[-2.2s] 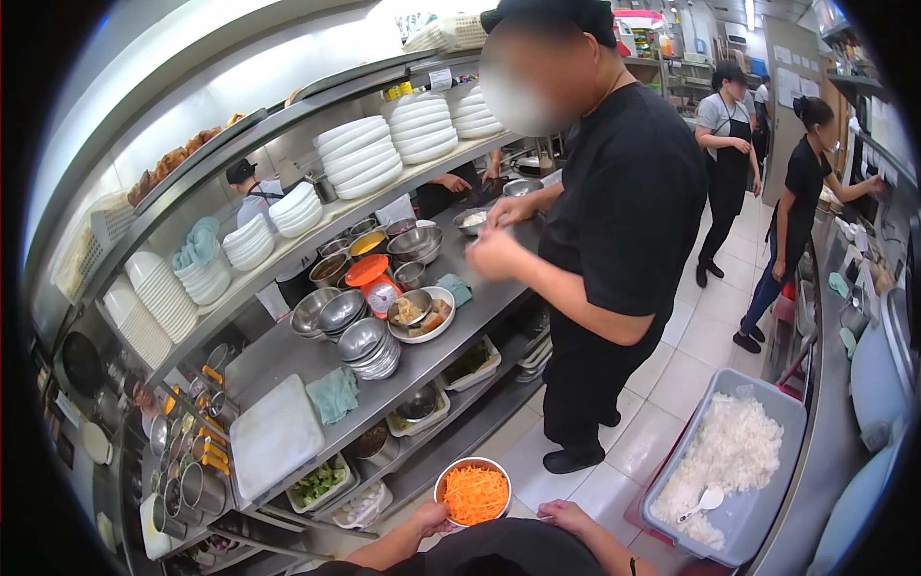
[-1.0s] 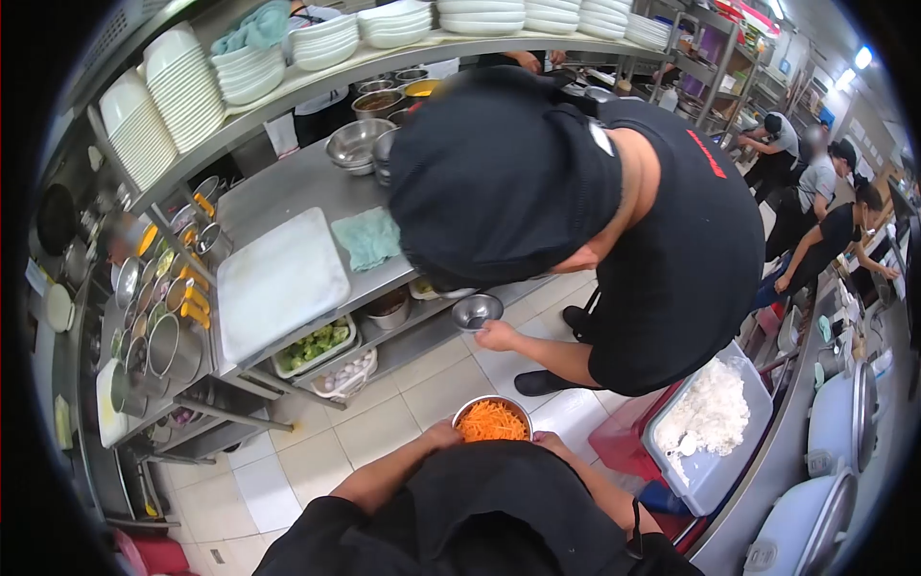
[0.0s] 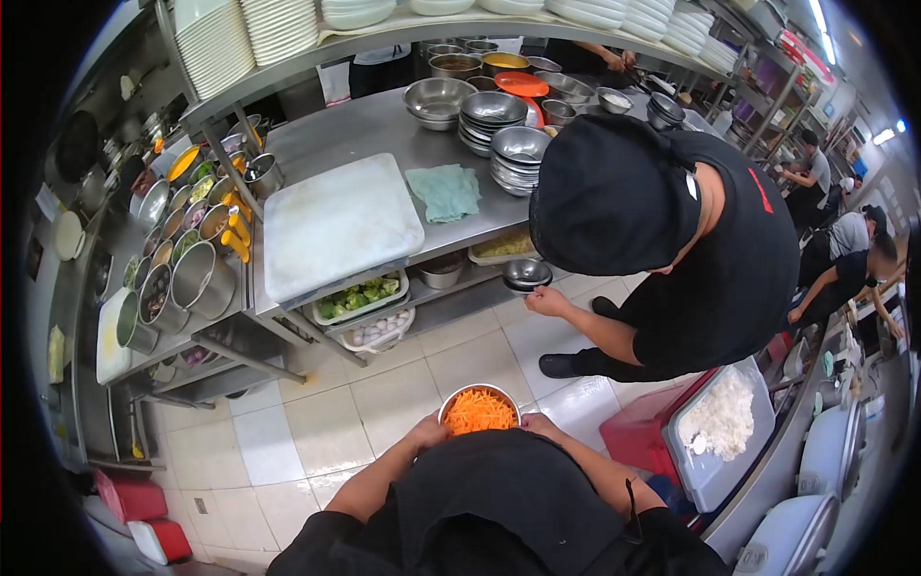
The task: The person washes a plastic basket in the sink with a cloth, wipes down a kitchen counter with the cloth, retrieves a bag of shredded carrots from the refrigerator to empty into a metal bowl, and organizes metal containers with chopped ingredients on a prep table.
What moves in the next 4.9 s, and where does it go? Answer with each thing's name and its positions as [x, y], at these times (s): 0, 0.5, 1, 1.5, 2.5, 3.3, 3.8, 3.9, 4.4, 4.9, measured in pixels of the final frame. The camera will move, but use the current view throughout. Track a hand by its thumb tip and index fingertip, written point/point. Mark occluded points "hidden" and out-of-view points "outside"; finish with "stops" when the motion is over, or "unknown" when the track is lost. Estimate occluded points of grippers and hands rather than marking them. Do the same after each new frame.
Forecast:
metal container of shredded carrots: [479, 412] [500, 404] [495, 411] [487, 413] [433, 330] [440, 291] [449, 295] [449, 294] [450, 281] [440, 285]
left hand: [449, 429]/[451, 414] [466, 417]/[471, 403] [462, 425]/[465, 409] [457, 428]/[459, 412] [419, 364]/[415, 352] [432, 318]/[438, 323] [431, 318]/[436, 330] [431, 319]/[436, 328] [428, 311]/[433, 316] [417, 312]/[419, 323]
right hand: [508, 430]/[523, 433] [530, 421]/[534, 425] [522, 432]/[530, 437] [517, 430]/[524, 436] [451, 289]/[460, 280] [442, 263]/[446, 267] [446, 240]/[445, 246] [446, 236]/[444, 242] [446, 232]/[442, 236] [457, 232]/[448, 231]

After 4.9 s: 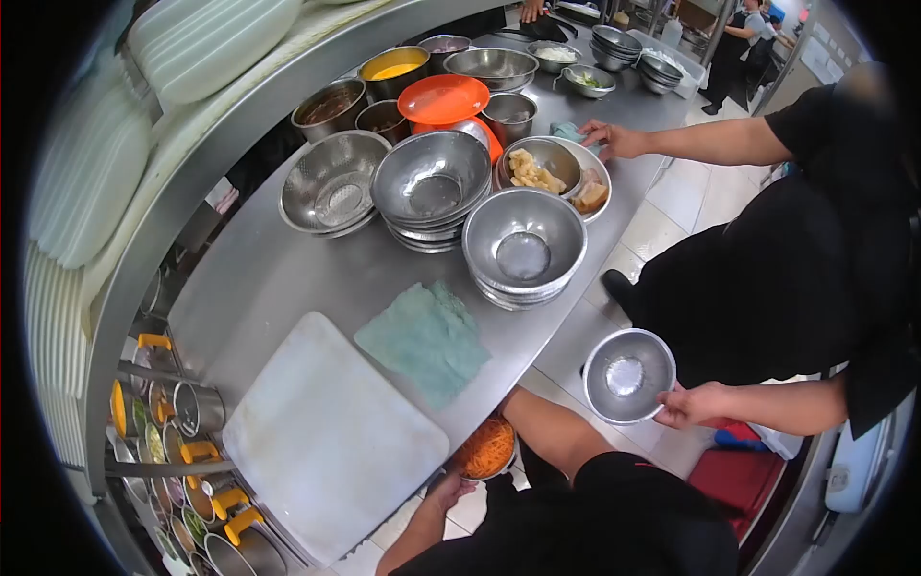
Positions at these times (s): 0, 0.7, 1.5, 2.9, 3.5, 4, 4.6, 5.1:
metal container of shredded carrots: [485, 448] [479, 461] [501, 465] [645, 220] [607, 200] [604, 205] [604, 205] hidden
left hand: [464, 460]/[470, 464] [459, 465]/[468, 470] [479, 478]/[477, 455] [635, 246]/[635, 238] [597, 213]/[596, 222] [591, 367]/[593, 355] [564, 438]/[552, 431] [458, 525]/[454, 526]
right hand: [458, 352]/[446, 356] [605, 373]/[611, 341] [608, 403]/[615, 405] [700, 471]/[699, 475] [722, 425]/[720, 432] [709, 469]/[707, 475] [696, 459]/[696, 460] [627, 457]/[633, 450]

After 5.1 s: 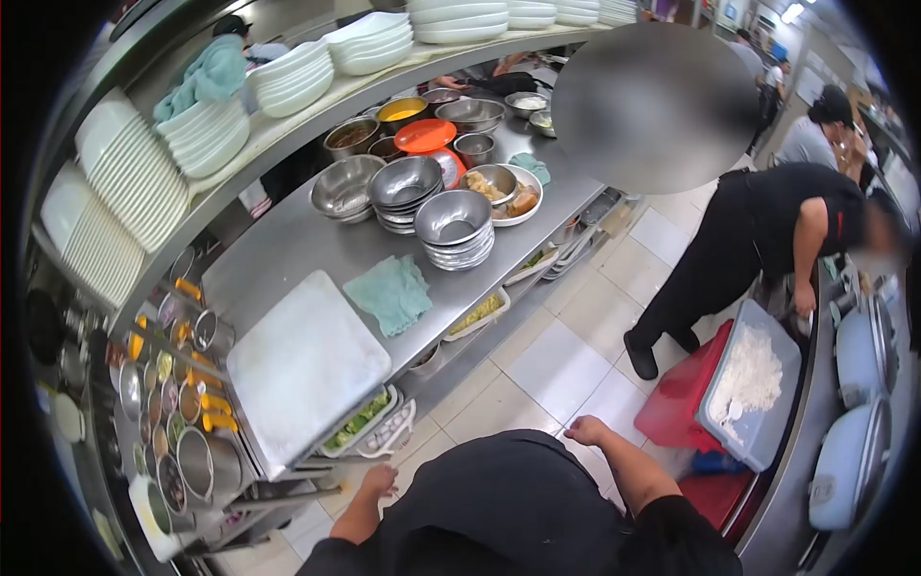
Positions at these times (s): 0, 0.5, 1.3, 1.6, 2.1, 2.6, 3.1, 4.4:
deep cylindrical steel pot: [424, 359] hidden hidden [435, 376] [442, 388] [283, 335] [247, 330] [283, 352]
left hand: [399, 472]/[397, 476] [392, 465]/[388, 458] [332, 450]/[338, 448] [294, 406]/[302, 398] [325, 397]/[338, 385] [253, 367]/[234, 329] [236, 371]/[219, 344] [268, 386]/[244, 361]
right hand: [564, 435]/[572, 433] [483, 398]/[485, 384] [423, 377]/[423, 354] [450, 401]/[460, 386] [448, 437]/[464, 425] [318, 387]/[317, 366] [283, 359]/[271, 333] [289, 349]/[285, 341]

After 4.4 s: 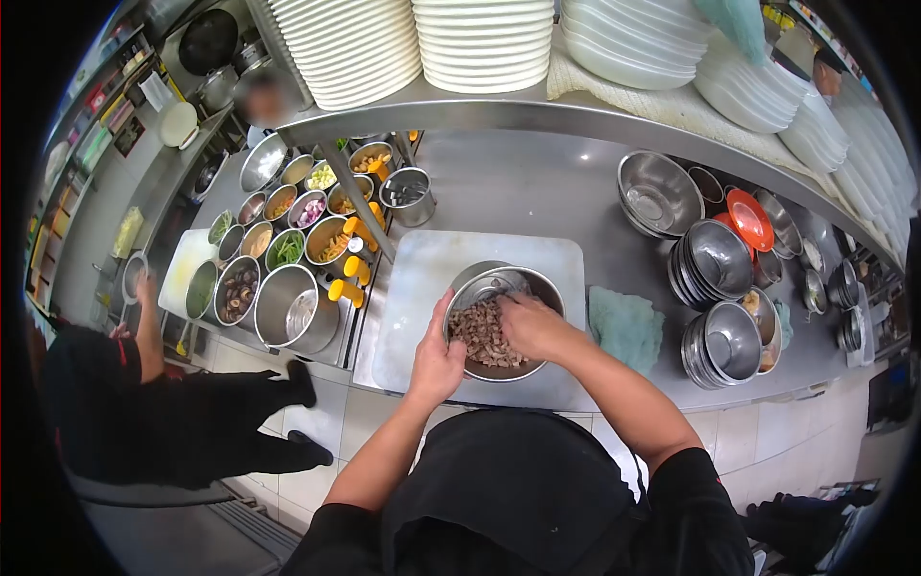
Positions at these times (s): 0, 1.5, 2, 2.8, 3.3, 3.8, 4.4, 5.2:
deep cylindrical steel pot: [501, 321] [420, 315] [360, 263] [389, 255] [359, 262] [397, 248] [367, 216] [272, 258]
shallow steel mixing bowl: [718, 256] [707, 228] [426, 303] [421, 314] [416, 298] stops
left hand: [458, 345]/[449, 294] [405, 367]/[417, 359] [337, 333]/[290, 297] [357, 293]/[316, 255] [338, 310]/[318, 280] [354, 300]/[317, 254] [309, 268]/[281, 222] [250, 308]/[246, 293]
right hand: [507, 319]/[505, 302] [716, 278]/[713, 267] [450, 333]/[442, 324] [441, 344]/[453, 286] [412, 321]/[404, 284] [359, 275]/[368, 239] [401, 304]/[403, 295] [465, 302]/[480, 284]

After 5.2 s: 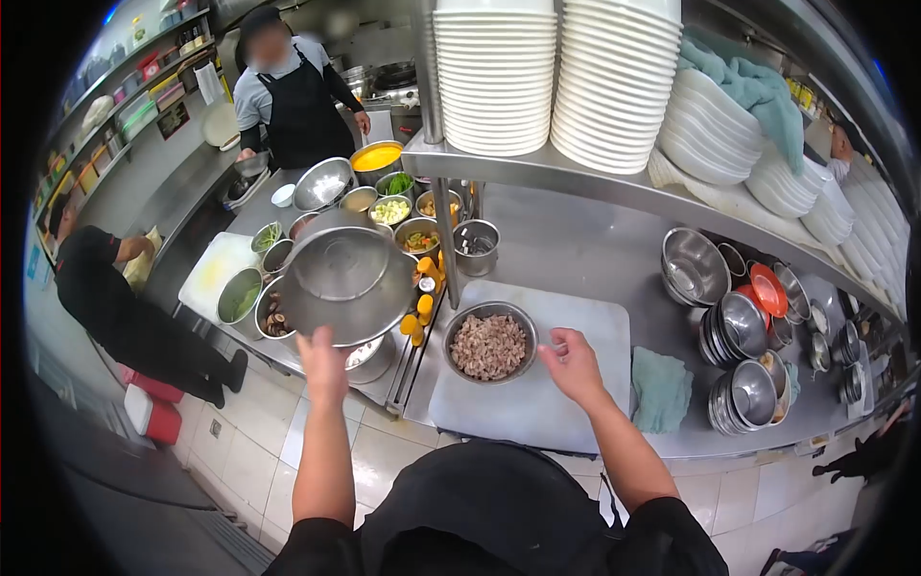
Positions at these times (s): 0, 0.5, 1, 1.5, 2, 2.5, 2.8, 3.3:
deep cylindrical steel pot: [347, 281] [254, 355] [176, 399] [174, 307] [205, 267] [205, 267] [213, 266] [225, 266]
left hand: [325, 326]/[317, 309] [246, 397]/[250, 385] [172, 430]/[170, 419] [163, 328]/[167, 321] [176, 293]/[186, 297] [156, 269]/[164, 271] [193, 267]/[197, 265] [176, 274]/[185, 277]
right hand: [543, 349]/[555, 335] [534, 322]/[546, 309] [249, 359]/[247, 347] [230, 288]/[231, 278] [225, 263]/[228, 260] [233, 254]/[237, 252] [252, 265]/[257, 264] [237, 241]/[242, 241]

